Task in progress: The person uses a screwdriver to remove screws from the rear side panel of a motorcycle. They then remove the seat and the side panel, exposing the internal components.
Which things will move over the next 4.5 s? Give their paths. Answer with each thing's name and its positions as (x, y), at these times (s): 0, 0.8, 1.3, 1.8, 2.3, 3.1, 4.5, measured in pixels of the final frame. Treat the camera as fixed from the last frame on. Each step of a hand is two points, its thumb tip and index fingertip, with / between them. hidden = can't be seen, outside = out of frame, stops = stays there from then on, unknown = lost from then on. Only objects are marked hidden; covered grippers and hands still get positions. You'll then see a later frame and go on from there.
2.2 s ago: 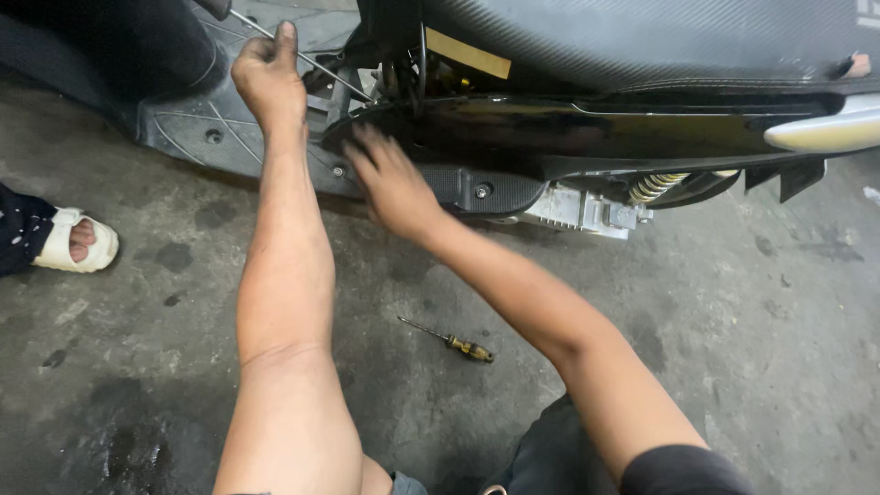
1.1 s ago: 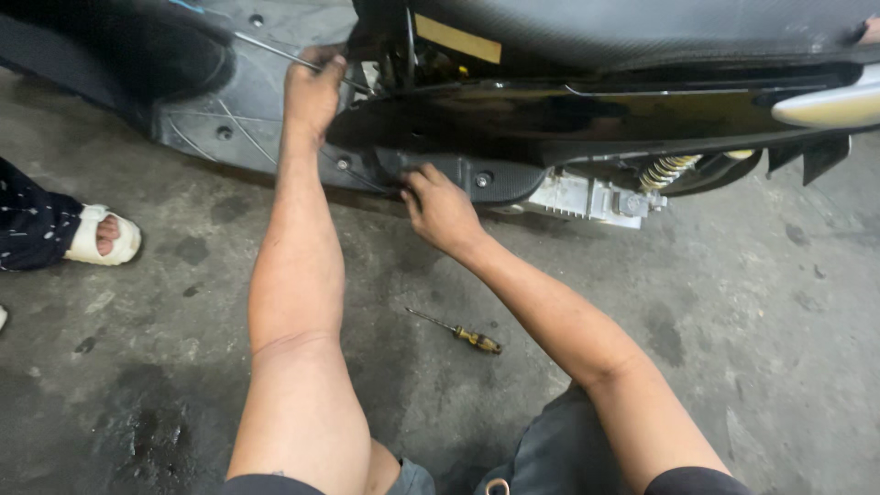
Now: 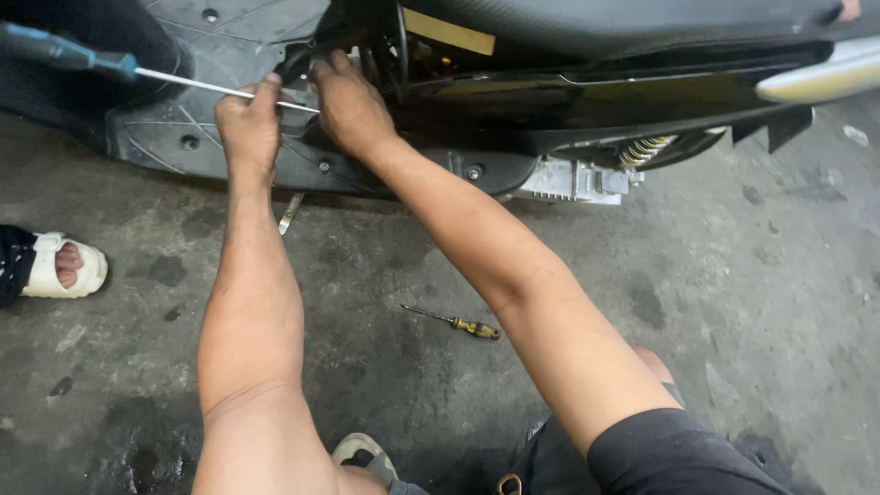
blue and black screwdriver: (149, 73) (750, 195) (514, 302) (542, 285) (532, 265) (538, 263) (596, 317)
glossy black side panel: (605, 102) (605, 102) (605, 102) (605, 102) (605, 102) (605, 102) (563, 116)
left hand: (271, 76)/(280, 105) (551, 149)/(537, 122) (502, 239)/(511, 246) (462, 279)/(458, 283) (468, 235)/(466, 241) (378, 114)/(340, 79) (450, 128)/(431, 124)
right hand: (321, 87)/(318, 69) (545, 125)/(526, 142) (526, 256)/(527, 248) (534, 249)/(539, 245) (537, 238)/(545, 244) (550, 241)/(567, 252) (577, 299)/(580, 303)

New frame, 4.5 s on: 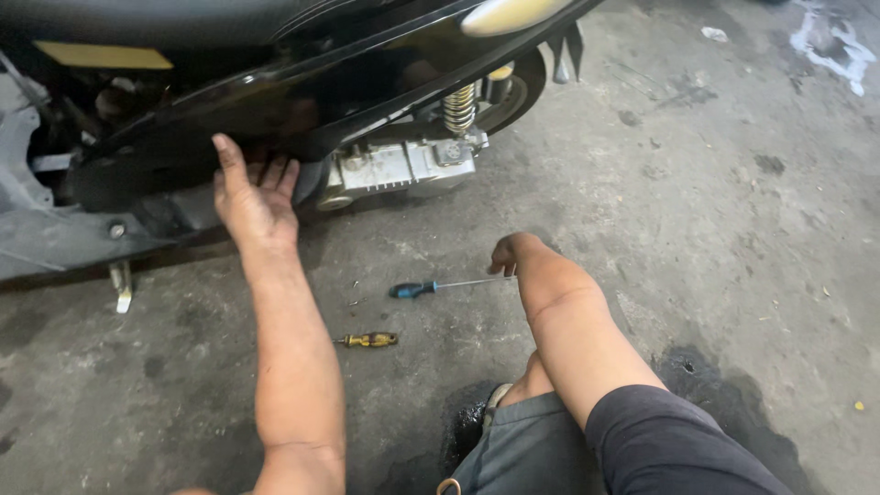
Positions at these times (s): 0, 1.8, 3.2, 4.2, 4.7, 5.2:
bunch of keys with copper clip: (448, 487) (448, 487) (448, 487) (546, 375) (582, 333) (540, 276)
glossy black side panel: (323, 99) (449, 15) stops
left hand: (221, 146)/(229, 144) outside outside outside outside outside
right hand: (490, 266)/(497, 268) (577, 35)/(549, 42) (581, 334)/(567, 320) (592, 331)/(583, 319) (603, 337)/(592, 326) (588, 246)/(561, 282)

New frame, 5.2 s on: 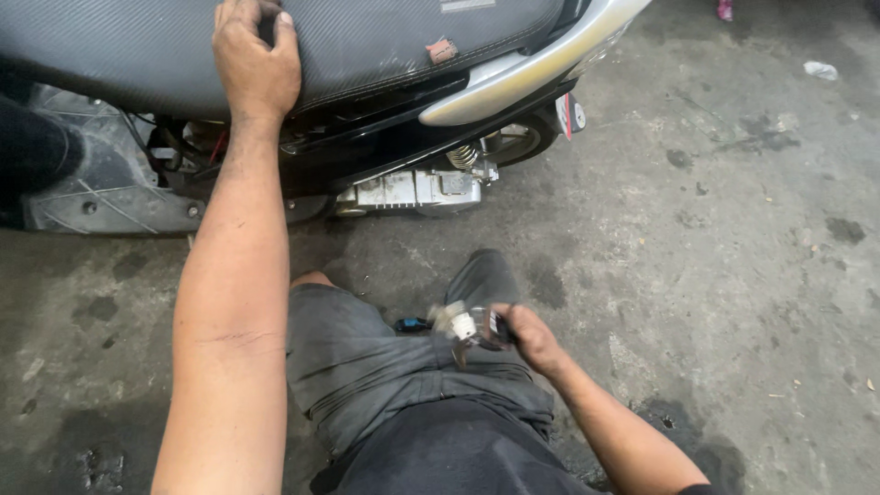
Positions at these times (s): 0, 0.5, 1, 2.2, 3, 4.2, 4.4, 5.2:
bunch of keys with copper clip: (467, 327) (500, 345) (489, 212) (503, 169) (469, 146) (473, 171) (472, 175) (467, 176)
left hand: (281, 21)/(278, 21) (282, 26)/(283, 27) (270, 11)/(260, 11) (260, 27)/(263, 21) (262, 30)/(266, 26) (262, 32)/(263, 32) (265, 34)/(262, 29) (262, 40)/(261, 37)
right hand: (505, 311)/(486, 334) (505, 360)/(523, 338) (514, 223)/(493, 199) (525, 124)/(538, 103) (488, 131)/(494, 120) (494, 136)/(503, 123) (490, 144)/(498, 133) (483, 147)/(494, 135)

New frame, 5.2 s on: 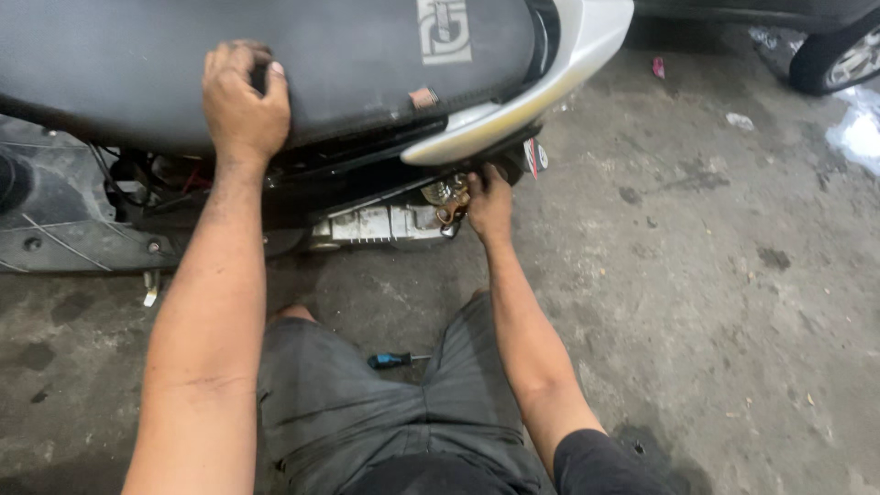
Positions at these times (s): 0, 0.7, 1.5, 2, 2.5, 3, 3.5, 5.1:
left hand: (271, 70)/(269, 68) (272, 76)/(275, 71) (272, 74)/(276, 69) (272, 78)/(275, 71) (277, 75)/(279, 71) (281, 79)/(283, 74) (352, 123)/(327, 83) (94, 27)/outside
right hand: (471, 176)/(480, 166) (473, 169)/(477, 159) (483, 167)/(482, 163) (477, 169)/(477, 160) (480, 165)/(483, 164) (482, 175)/(481, 164) (481, 175)/(491, 156) (506, 138)/(492, 139)

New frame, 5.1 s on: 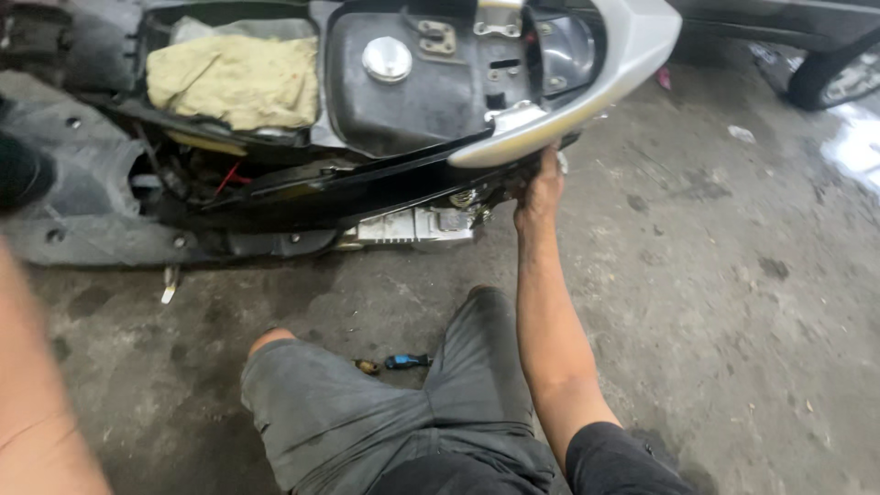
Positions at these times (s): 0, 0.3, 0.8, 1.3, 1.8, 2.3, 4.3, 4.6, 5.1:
blue and black screwdriver: (413, 360) (413, 360) (413, 360) (413, 360) (413, 360) (413, 360) (413, 360) (446, 352) (549, 242)
glossy black side panel: (378, 193) (378, 193) (378, 193) (378, 193) (390, 183) (392, 170) (380, 198) (386, 180) (386, 180)
left hand: (161, 15)/outside (148, 18)/outside (108, 37)/outside (173, 157)/(116, 134) (309, 228)/(244, 186) (281, 215)/(230, 170) (215, 204)/(206, 215) (363, 245)/(313, 234) (500, 278)/(476, 272)
right hand: (553, 141)/(535, 141) (558, 138)/(544, 142) (561, 140)/(546, 139) (582, 124)/(590, 130) (615, 73)/(620, 69) (632, 68)/(625, 69) (437, 330)/(431, 314) (408, 363)/(405, 352) (567, 230)/(563, 216)

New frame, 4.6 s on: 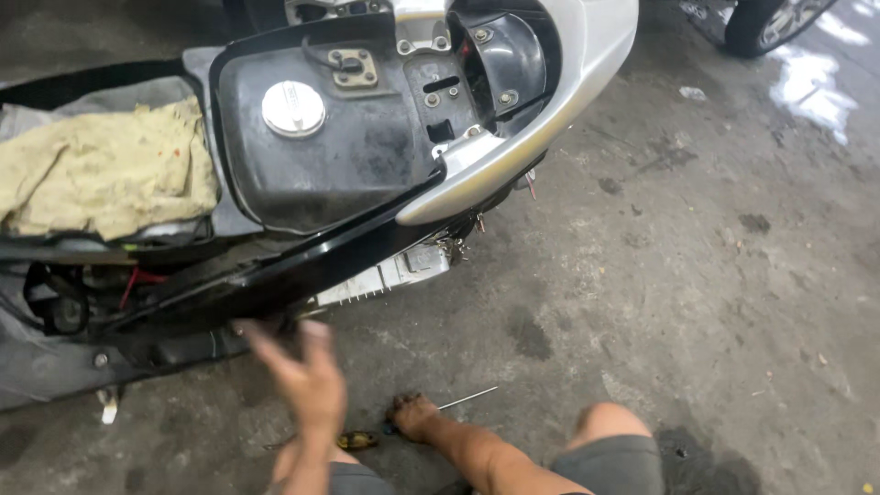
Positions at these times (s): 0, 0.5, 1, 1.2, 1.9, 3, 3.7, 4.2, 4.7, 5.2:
blue and black screwdriver: (437, 408) (523, 275) (624, 216) (622, 213) (611, 215) (593, 218) (582, 227) (540, 229) (525, 235) (525, 239)
glossy black side panel: (327, 264) (327, 264) (327, 264) (327, 264) (327, 264) (327, 264) (327, 264) (338, 235) (322, 226) (322, 228)
left hand: (309, 332)/(247, 330) (479, 320)/(451, 316) (576, 183)/(567, 186) (565, 157)/(554, 166) (534, 159)/(529, 155) (542, 160)/(529, 172) (533, 174)/(520, 179) (337, 293)/(338, 259) (321, 293)/(325, 243) (328, 298)/(320, 248)
right hand: (399, 426)/(394, 413) (538, 250)/(531, 234) (593, 227)/(581, 224) (575, 227)/(559, 224) (557, 238)/(543, 234) (543, 230)/(521, 238) (520, 236)/(512, 224) (503, 222)/(495, 222) (495, 216)/(491, 214) (496, 207)/(488, 206)

